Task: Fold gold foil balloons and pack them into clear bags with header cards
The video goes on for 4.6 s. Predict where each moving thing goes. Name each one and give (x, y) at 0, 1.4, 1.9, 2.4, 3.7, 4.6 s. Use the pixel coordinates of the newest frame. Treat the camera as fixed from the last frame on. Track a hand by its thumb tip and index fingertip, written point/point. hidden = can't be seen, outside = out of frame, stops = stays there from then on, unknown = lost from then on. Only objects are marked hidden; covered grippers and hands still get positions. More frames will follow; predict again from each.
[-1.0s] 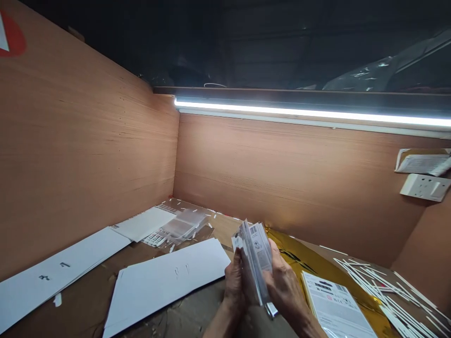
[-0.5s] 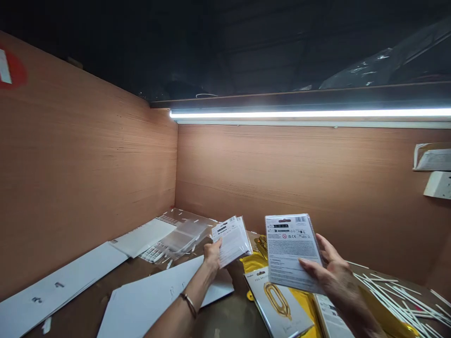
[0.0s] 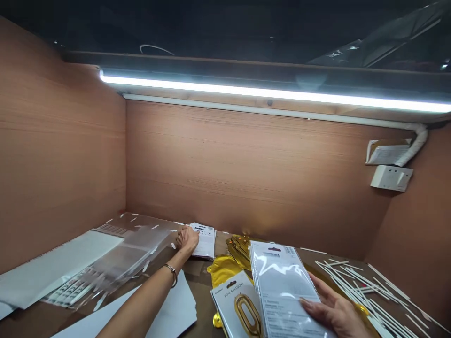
thick stack of balloon packs: (288, 293) (272, 307) outside outside outside outside
balloon packs showing a gold zero: (241, 310) (241, 310) (241, 310) (241, 310) hidden (211, 328)
balloon packs with printed white backs: outside outside outside outside (167, 327) hidden
left hand: (202, 226)/(198, 224) outside/(248, 335) outside/(227, 316) outside (169, 318)/(163, 295) (196, 337)/(201, 313)
right hand: (306, 294)/(303, 271) outside/(290, 319) outside/(320, 337) outside unknown

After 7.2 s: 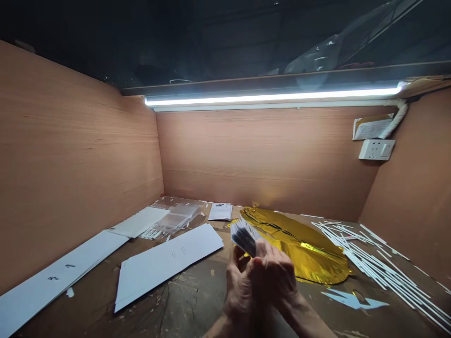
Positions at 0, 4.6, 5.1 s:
thick stack of balloon packs: (248, 240) (280, 282) (293, 289)
left hand: (255, 251)/(245, 247) (214, 277)/(210, 268) (227, 288)/(225, 294)
right hand: (260, 253)/(258, 247) (279, 274)/(278, 274) (291, 280)/(286, 277)

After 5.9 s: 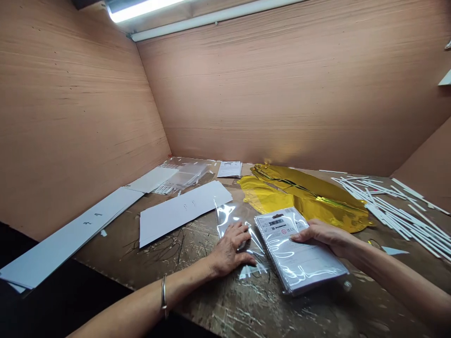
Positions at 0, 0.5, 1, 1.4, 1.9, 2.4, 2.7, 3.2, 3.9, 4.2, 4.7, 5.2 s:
thick stack of balloon packs: (299, 250) (312, 252) (326, 267) (325, 268) (326, 268) (327, 267) (327, 268) (337, 288) (335, 288) (337, 299) (313, 294) (311, 293)
clear plastic bag: (238, 237) (242, 238) (244, 237) (241, 235) (242, 234) (244, 237) (242, 234) (241, 234) (240, 229) (238, 227) (240, 224) (236, 220)
left hand: (259, 266)/(256, 240) (262, 262)/(257, 250) (265, 259)/(262, 245) (265, 257)/(259, 248) (258, 243)/(259, 250) (265, 250)/(263, 244) (263, 242)/(261, 248) (263, 228)/(262, 238) (252, 252)/(256, 247) (254, 243)/(255, 244) (258, 241)/(258, 244) (266, 230)/(263, 235)
right hand: (292, 239)/(290, 236) (308, 242)/(303, 236) (320, 254)/(312, 248) (318, 252)/(311, 247) (320, 253)/(313, 248) (320, 253)/(311, 247) (323, 254)/(312, 247) (334, 271)/(314, 254) (331, 271)/(310, 257) (341, 286)/(304, 252) (319, 292)/(283, 251) (319, 294)/(281, 248)

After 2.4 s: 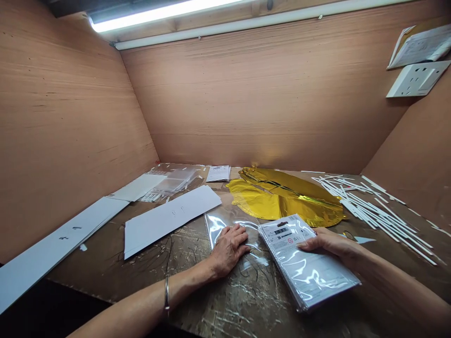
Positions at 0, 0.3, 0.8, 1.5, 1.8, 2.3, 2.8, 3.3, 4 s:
thick stack of balloon packs: (307, 260) (307, 261) (315, 278) (314, 279) (313, 286) (294, 286) (292, 285) (291, 283) (277, 277)
clear plastic bag: (233, 238) (231, 237) (230, 236) (228, 231) (226, 230) (228, 227) (224, 223) (245, 234) (244, 196)
left hand: (252, 249)/(251, 244) (250, 243)/(249, 248) (250, 229)/(250, 239) (240, 253)/(244, 248) (242, 244)/(243, 245) (245, 242)/(245, 245) (253, 231)/(251, 236) (257, 245)/(255, 248) (238, 230)/(227, 217)
right hand: (300, 247)/(293, 242) (302, 248)/(294, 243) (312, 262)/(296, 249) (309, 263)/(293, 252) (316, 275)/(286, 247) (299, 283)/(268, 249) (299, 285)/(266, 246) (294, 280)/(267, 247) (308, 286)/(265, 243)

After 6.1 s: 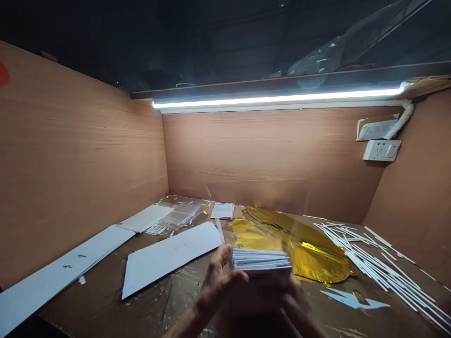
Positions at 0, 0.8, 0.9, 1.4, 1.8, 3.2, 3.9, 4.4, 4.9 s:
thick stack of balloon packs: (261, 280) (257, 278) (257, 275) (259, 277) (261, 279) (243, 257) stops
clear plastic bag: (258, 235) (259, 237) (258, 241) (259, 259) (261, 275) (241, 270) (238, 271) (235, 273) (239, 277)
left hand: (249, 276)/(244, 257) (249, 276)/(248, 256) (247, 287)/(247, 268) (250, 270)/(250, 256) (252, 296)/(251, 274) (242, 307)/(245, 287) (256, 316)/(251, 313) (265, 325)/(256, 309) outside/(262, 327)
right hand: (272, 287)/(261, 265) (274, 270)/(267, 252) (273, 281)/(265, 261) (277, 274)/(270, 258) (276, 291)/(275, 289) (250, 257)/(251, 250) (250, 277)/(240, 260) (250, 276)/(245, 277) (253, 276)/(251, 279)

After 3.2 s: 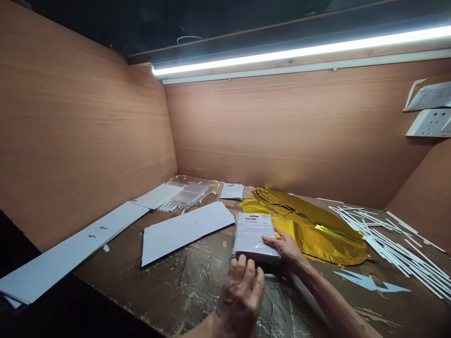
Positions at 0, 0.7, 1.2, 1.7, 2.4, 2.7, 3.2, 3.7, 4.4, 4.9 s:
clear plastic bag: (254, 249) (251, 250) (247, 251) (252, 255) (250, 257) (256, 258) (259, 252) (257, 264) stops
left hand: (256, 283)/(259, 266) (268, 290)/(262, 287) (277, 298)/(268, 284) (284, 311)/(274, 300) (286, 316)/(276, 315) (283, 311)/(271, 295) (286, 272)/(275, 279) (272, 255)/(269, 234) (273, 256)/(269, 234) (228, 265)/(251, 268)
right hand: (263, 238)/(264, 230) (263, 256)/(253, 240) (262, 254)/(257, 255) (265, 255)/(264, 258) (255, 253)/(255, 258) (279, 255)/(275, 255) (304, 289)/(299, 286) (296, 291)/(293, 301) unknown

